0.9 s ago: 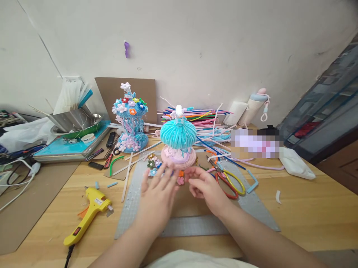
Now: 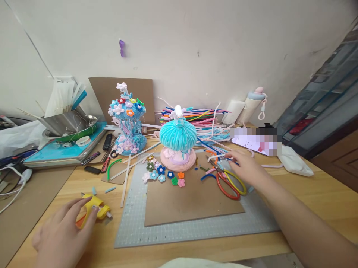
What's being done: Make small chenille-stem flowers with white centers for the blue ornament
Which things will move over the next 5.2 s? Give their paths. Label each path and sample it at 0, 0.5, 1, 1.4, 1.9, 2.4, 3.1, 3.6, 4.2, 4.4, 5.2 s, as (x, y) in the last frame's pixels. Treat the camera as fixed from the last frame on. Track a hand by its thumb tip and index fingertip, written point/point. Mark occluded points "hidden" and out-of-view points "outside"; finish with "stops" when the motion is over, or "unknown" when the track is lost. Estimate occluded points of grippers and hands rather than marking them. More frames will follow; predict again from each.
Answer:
white chenille stem: (217, 157) (211, 158) (180, 190) (179, 186) (181, 189) (180, 191) (178, 191) (178, 191) (176, 195) (179, 191) (179, 192)
left hand: (94, 207)/(91, 203) (118, 207)/(118, 200) (176, 193)/(174, 202) (133, 174)/(129, 164) (178, 191)/(175, 199) (178, 193)/(176, 200) (180, 193)/(180, 195) (181, 193)/(180, 195) (176, 193)/(177, 198) (177, 198)/(180, 201) (179, 197)/(179, 203)
right hand: (230, 161)/(223, 158) (215, 156)/(212, 157) (189, 188)/(185, 191) (189, 188)/(179, 186) (189, 188)/(181, 188) (185, 191)/(185, 195) (184, 192)/(181, 195) (185, 192)/(183, 193) (183, 201)/(179, 206) (185, 188)/(181, 190) (187, 190)/(181, 193)

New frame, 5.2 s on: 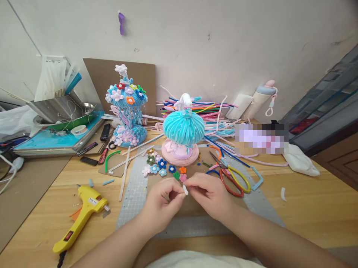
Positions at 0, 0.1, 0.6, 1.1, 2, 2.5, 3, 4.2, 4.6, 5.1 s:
white chenille stem: (185, 190) (184, 188) (185, 193) (180, 184) (181, 185) (181, 191) (181, 211) (164, 247) (164, 249) (164, 236)
left hand: (183, 193)/(183, 200) (181, 190)/(180, 197) (181, 196)/(183, 202) (177, 185)/(177, 192) (178, 186)/(178, 192) (180, 190)/(177, 194) (176, 262)/(190, 262) (165, 209)/(173, 208) (164, 213)/(168, 215) (166, 210)/(169, 216)
right hand: (191, 187)/(184, 189) (192, 188)/(183, 191) (190, 192)/(185, 196) (191, 194)/(182, 192) (189, 192)/(184, 197) (188, 197)/(182, 195) (186, 255)/(184, 254) (177, 208)/(179, 215) (174, 208)/(177, 214) (174, 204)/(178, 209)

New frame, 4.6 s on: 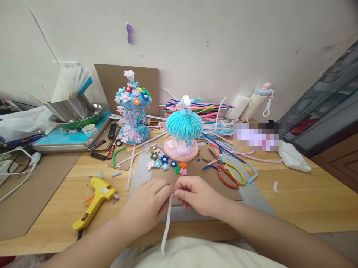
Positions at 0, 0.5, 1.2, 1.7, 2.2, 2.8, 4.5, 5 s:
red and yellow scissors: (224, 167) (224, 167) (224, 167) (224, 167) (224, 167) (224, 167) (238, 224) (236, 220)
white chenille stem: (167, 224) (166, 214) (165, 184) (162, 198) (157, 214) (198, 216) (215, 177) (224, 184)
left hand: (167, 197)/(170, 199) (168, 195)/(171, 200) (168, 207)/(173, 204) (172, 213)/(176, 220) (175, 190)/(181, 213) (190, 190)/(192, 189) (201, 185)/(199, 187) (208, 191)/(211, 192)
right hand: (176, 193)/(178, 198) (176, 191)/(179, 194) (180, 195)/(183, 201) (182, 210)/(186, 217) (188, 199)/(185, 207) (188, 191)/(186, 192) (235, 237)/(237, 231) (227, 224)/(232, 234)

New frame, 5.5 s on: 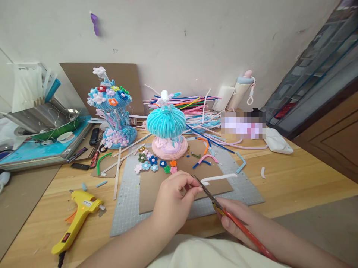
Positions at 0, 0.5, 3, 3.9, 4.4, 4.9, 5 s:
red and yellow scissors: (227, 214) (226, 209) (234, 159) (233, 161) stops
white chenille stem: (218, 177) (216, 179) (203, 170) stops
left hand: (198, 188)/(199, 190) (198, 181)/(203, 184) (125, 221)/(127, 229) (126, 225)/(129, 222) (127, 224)/(128, 222) (124, 223)/(130, 221) (123, 223)/(128, 225)
right hand: (216, 220)/(217, 224) (214, 210)/(225, 225) (229, 162)/(237, 165) (239, 160)/(242, 156) (237, 162)/(238, 158) (203, 175)/(193, 169) (201, 169)/(192, 167)

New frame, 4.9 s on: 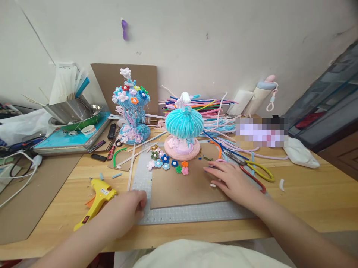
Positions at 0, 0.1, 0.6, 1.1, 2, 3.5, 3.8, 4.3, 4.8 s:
yellow hot glue gun: (100, 198) (100, 198) (100, 198) (100, 198) (100, 198) hidden (138, 212) (150, 216) (151, 216)
small white chenille flower center: hidden hidden (170, 191) (173, 191) (178, 190) (184, 181) (185, 184) (185, 188) (185, 188)
left hand: (137, 212)/(142, 212) (137, 213)/(141, 216) (170, 194)/(172, 190) (178, 194)/(181, 190) (179, 192)/(178, 192) unknown
right hand: (216, 177)/(205, 171) (214, 172)/(204, 168) (179, 188)/(179, 191) (177, 191)/(176, 193) (180, 189)/(180, 191) (183, 182)/(186, 184) (184, 185)/(186, 185) (183, 188)/(186, 188) (184, 189)/(186, 189)

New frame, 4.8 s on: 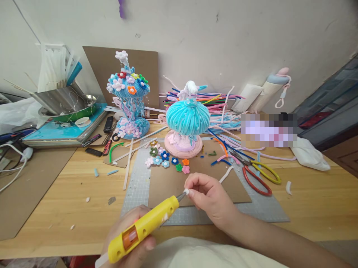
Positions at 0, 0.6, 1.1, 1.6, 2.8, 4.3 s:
yellow hot glue gun: (147, 226) (145, 227) (147, 227) (143, 226) (90, 197) (90, 197)
small white chenille flower center: (186, 191) (187, 190) (187, 191) (187, 193) (196, 160) (193, 169)
bright green chenille flower: (179, 167) (179, 167) (179, 167) (179, 167) (180, 166) (186, 175)
left hand: (156, 237)/(156, 229) (155, 244)/(160, 228) (157, 243)/(161, 227) (155, 241)/(156, 232) (178, 166)/(183, 164) (184, 178)/(189, 180)
right hand: (185, 193)/(188, 192) (186, 191)/(189, 191) (187, 193)/(189, 192) (186, 192)/(188, 192) (196, 161)/(198, 164) (194, 170)/(194, 172)

